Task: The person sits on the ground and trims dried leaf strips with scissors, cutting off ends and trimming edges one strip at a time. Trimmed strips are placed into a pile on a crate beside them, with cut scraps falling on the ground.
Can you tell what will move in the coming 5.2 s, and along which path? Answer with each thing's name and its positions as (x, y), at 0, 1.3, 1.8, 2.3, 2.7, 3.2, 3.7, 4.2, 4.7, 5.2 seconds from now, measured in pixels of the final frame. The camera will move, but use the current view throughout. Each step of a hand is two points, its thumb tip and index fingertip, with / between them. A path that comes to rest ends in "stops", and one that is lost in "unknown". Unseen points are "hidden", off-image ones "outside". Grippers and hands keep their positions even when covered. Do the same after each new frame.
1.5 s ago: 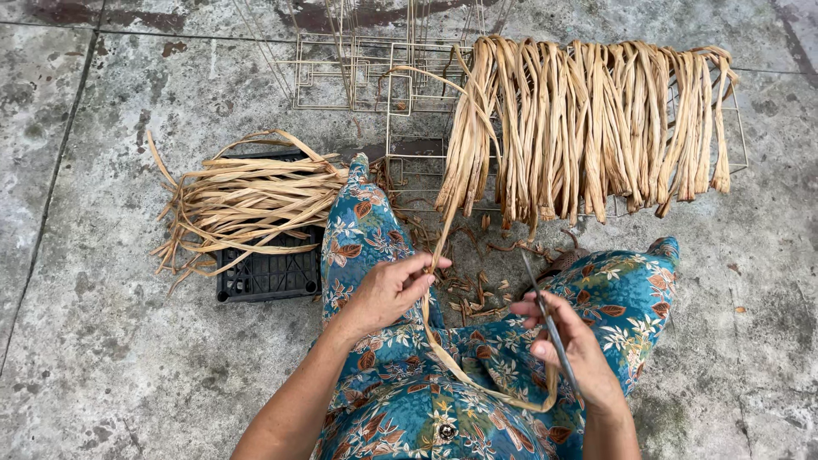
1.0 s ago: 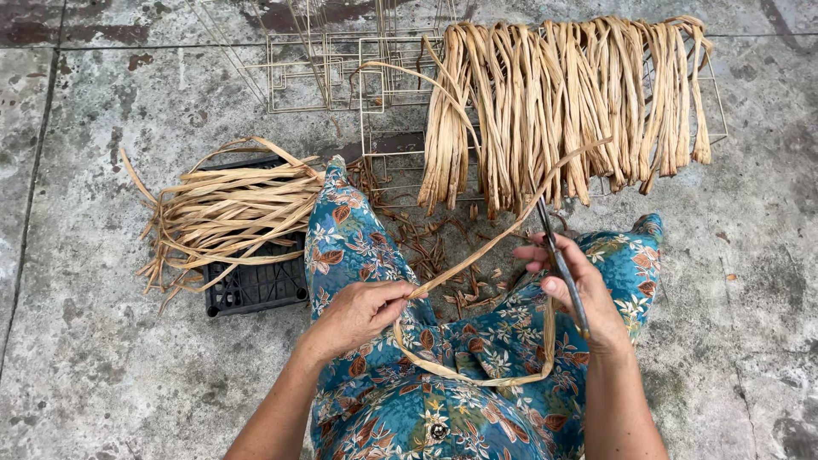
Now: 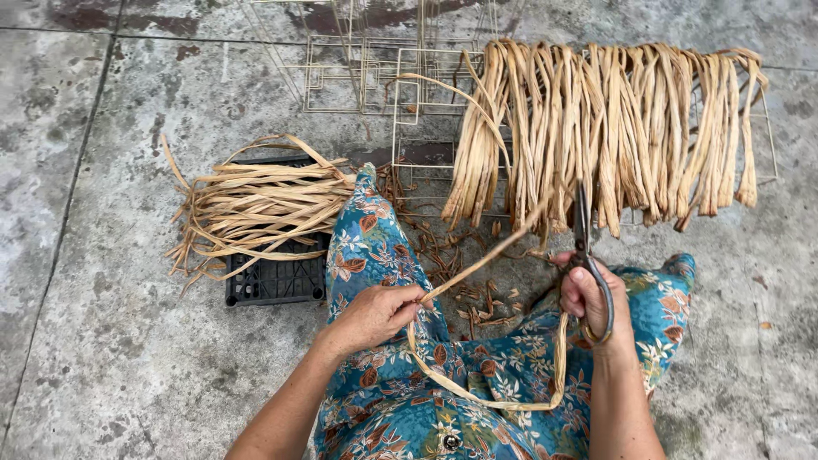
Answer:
large metal scissors: (583, 256) (605, 254) (580, 247) (592, 241) (591, 242) (592, 250) (534, 283) (573, 285) (495, 314) (493, 315)
dried leaf strip: (413, 330) (201, 241) hidden hidden hidden hidden hidden hidden hidden hidden
dried leaf strip: (473, 101) (473, 101) (473, 101) (465, 135) (442, 216) (449, 311) (437, 358) (413, 361) (378, 354) (379, 364)
left hand: (419, 306)/(428, 303) (165, 205)/(159, 210) (443, 152)/(445, 144) (485, 156)/(494, 153) (473, 214)/(468, 211) (478, 304)/(471, 288) (505, 288)/(500, 278) (498, 320)/(495, 301) (465, 287)/(466, 279) (472, 291)/(468, 287)
right hand: (574, 268)/(562, 259) (600, 259)/(583, 252) (570, 252)/(560, 246) (581, 248)/(569, 240) (563, 251)/(570, 236) (533, 265)/(560, 242) (498, 303)/(524, 270) (513, 305)/(547, 272) (462, 343)/(495, 285) (462, 350)/(487, 298)

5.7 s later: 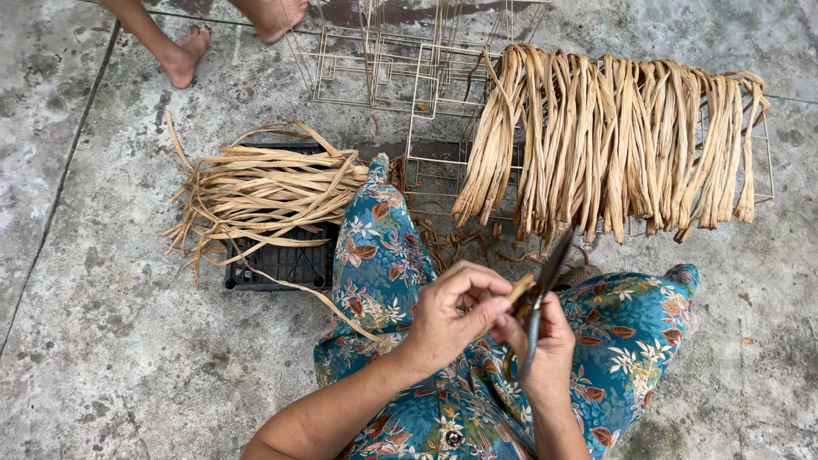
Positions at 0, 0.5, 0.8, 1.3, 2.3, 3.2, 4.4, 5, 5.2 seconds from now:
large metal scissors: (538, 296) (650, 307) (590, 321) (538, 320) (487, 308) (513, 279) (541, 274) (533, 275) (531, 276)
dried leaf strip: (409, 340) (486, 305) (451, 286) (417, 352) (440, 324) (464, 321) hidden hidden hidden
left hand: (503, 306)/(501, 299) (463, 279)/(482, 282) (380, 226)/(401, 219) (436, 305)/(460, 300) (438, 279)/(466, 278) (461, 313)/(467, 307) (377, 157)/(378, 148) (495, 161)/(507, 148) (493, 158)/(504, 143)
right hand: (502, 314)/(520, 286) (594, 318)/(615, 292) (558, 334)/(566, 310) (520, 347)/(527, 296) (463, 342)/(468, 304) (488, 300)/(498, 268) (522, 280)/(527, 264) (516, 281)/(521, 267) (515, 281)/(518, 268)

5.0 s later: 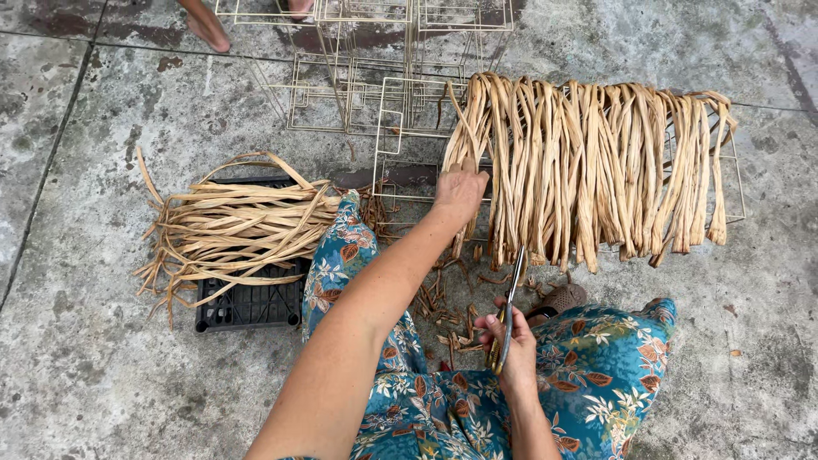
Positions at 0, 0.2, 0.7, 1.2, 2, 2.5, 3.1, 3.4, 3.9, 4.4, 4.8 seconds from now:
large metal scissors: (507, 309) (505, 309) (499, 314) (504, 310) (529, 317) (525, 354) (521, 349) (519, 346) (471, 378) (476, 382) (471, 387)
dried leaf strip: (468, 141) (467, 140) (463, 139) (462, 151) (408, 325) (436, 416) (435, 418) (429, 422) (426, 411) (428, 413) (431, 417)
left hand: (464, 191)/(476, 178) (462, 188)/(472, 173) (455, 177)/(466, 174) (464, 194)/(476, 186) (405, 356)/(429, 344) (448, 415)/(458, 398) (458, 380)/(465, 374) (458, 378)/(461, 374) (445, 355)/(439, 352) (445, 362)/(438, 359) (446, 361)/(438, 359)
right hand: (490, 317)/(496, 300) (489, 316)/(493, 301) (484, 315)/(489, 300) (487, 315)/(492, 300) (497, 332)/(511, 306) (476, 379)/(507, 333) (478, 379)/(517, 332) (472, 375)/(511, 332) (438, 421)/(478, 352) (440, 429)/(479, 355) (438, 422)/(477, 360)

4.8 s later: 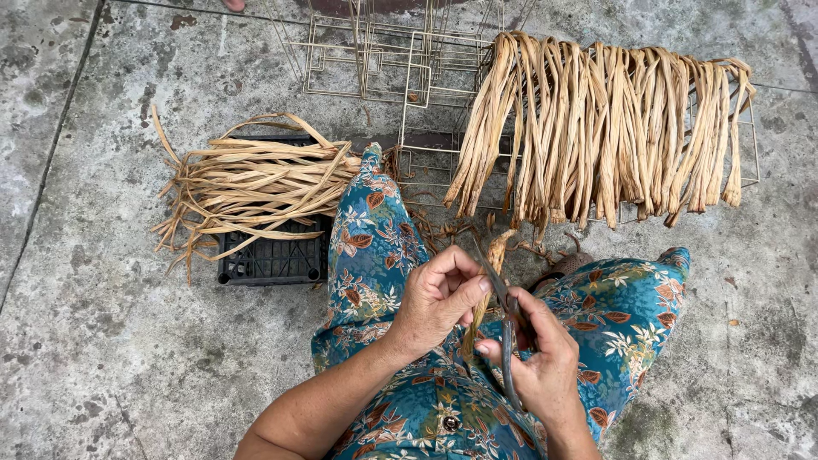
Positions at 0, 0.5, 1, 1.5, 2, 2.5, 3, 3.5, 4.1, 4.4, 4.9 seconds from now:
large metal scissors: (506, 313) (523, 312) (676, 339) (626, 364) (537, 324) (515, 300) (478, 328) (487, 286) (535, 256) (527, 261) (515, 259)
dried leaf strip: (472, 335) (471, 337) (525, 338) (459, 309) (407, 334) (424, 339) (462, 323) (455, 279) (174, 130) (233, 153) hidden
left hand: (487, 284)/(478, 284) (494, 283)/(488, 284) (521, 350)/(527, 377) (398, 231)/(415, 225) (420, 264)/(435, 255) (453, 305)/(459, 299) (453, 262)/(474, 271) (455, 287)/(459, 271) (131, 124)/(145, 107) (184, 151)/(184, 156) (460, 154)/(460, 150)
right hand: (475, 344)/(511, 290) (492, 333)/(514, 291) (606, 338)/(640, 315) (587, 401)/(586, 361) (513, 344)/(521, 299) (499, 328)/(496, 293) (457, 345)/(457, 313) (466, 309)/(470, 286) (518, 269)/(521, 254) (509, 271)/(512, 259) (499, 267)/(502, 260)

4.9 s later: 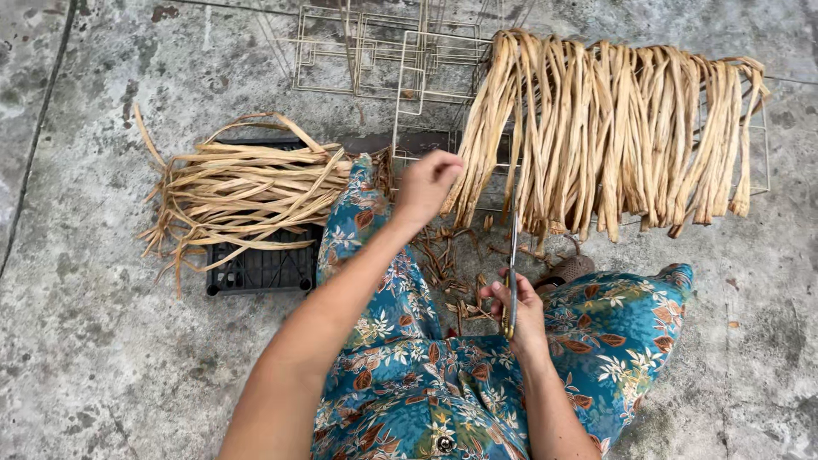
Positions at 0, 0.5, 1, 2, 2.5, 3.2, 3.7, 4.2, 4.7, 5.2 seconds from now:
large metal scissors: (513, 273) (512, 275) (518, 279) (590, 299) (541, 315) (500, 325) (493, 330) (498, 336) (512, 334) (612, 326)
dried leaf strip: hidden (476, 122) (373, 158) (420, 346) (386, 344) (367, 353) (372, 356) (375, 368) (373, 368) (443, 358)
left hand: (455, 167)/(454, 162) (483, 160)/(470, 153) (393, 206)/(392, 199) (489, 382)/(493, 377) (504, 320)/(490, 303) (471, 316)/(467, 298) (476, 315)/(473, 289) (485, 318)/(479, 296) (486, 320)/(486, 301) (512, 406)/(519, 414)
right hand: (496, 283)/(500, 273) (498, 283)/(501, 272) (503, 284)/(506, 271) (532, 319)/(561, 279) (491, 332)/(523, 293) (465, 365)/(495, 304) (458, 367)/(501, 304) (464, 363)/(498, 312) (477, 352)/(498, 317) (551, 334)/(575, 300)

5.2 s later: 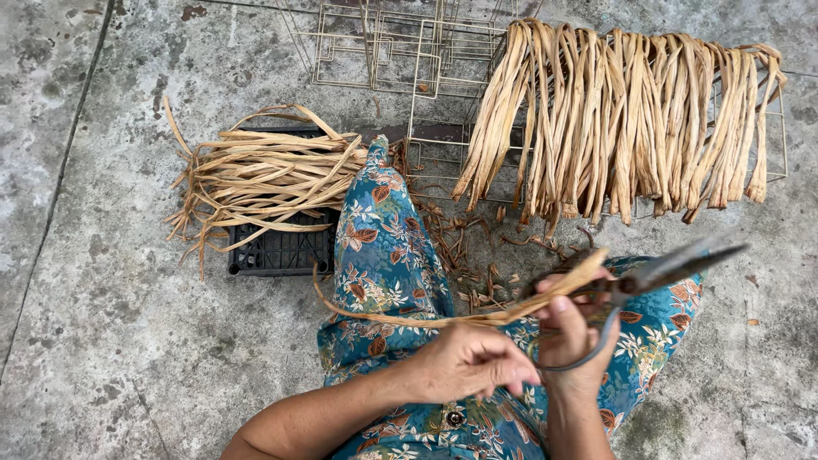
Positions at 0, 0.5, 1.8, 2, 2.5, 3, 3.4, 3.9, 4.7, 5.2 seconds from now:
large metal scissors: (620, 290) (714, 323) (533, 314) (566, 304) (593, 250) (575, 259) (529, 262) (519, 261) (506, 257) (526, 256)
dried leaf strip: (454, 322) (505, 305) (468, 366) (471, 360) (193, 148) (237, 169) hidden hidden hidden hidden
dried leaf strip: hidden hidden hidden hidden hidden hidden hidden (489, 112) (490, 102) (417, 127)
left hand: (520, 364)/(527, 374) (366, 222)/(380, 217) (463, 314)/(472, 303) (427, 282)/(436, 286) (75, 138)/(96, 129) (207, 159)/(188, 156) (452, 158)/(452, 156) (486, 144)/(477, 141) (491, 140)/(483, 133) (412, 169)/(414, 164)
right hand: (560, 298)/(584, 268) (659, 327)/(673, 310) (513, 336)/(523, 303) (538, 315)/(551, 290) (559, 262)/(569, 241) (549, 270)/(554, 254) (511, 265)/(511, 259) (502, 262)/(503, 257) (488, 261)/(491, 256) (504, 258)/(507, 249)

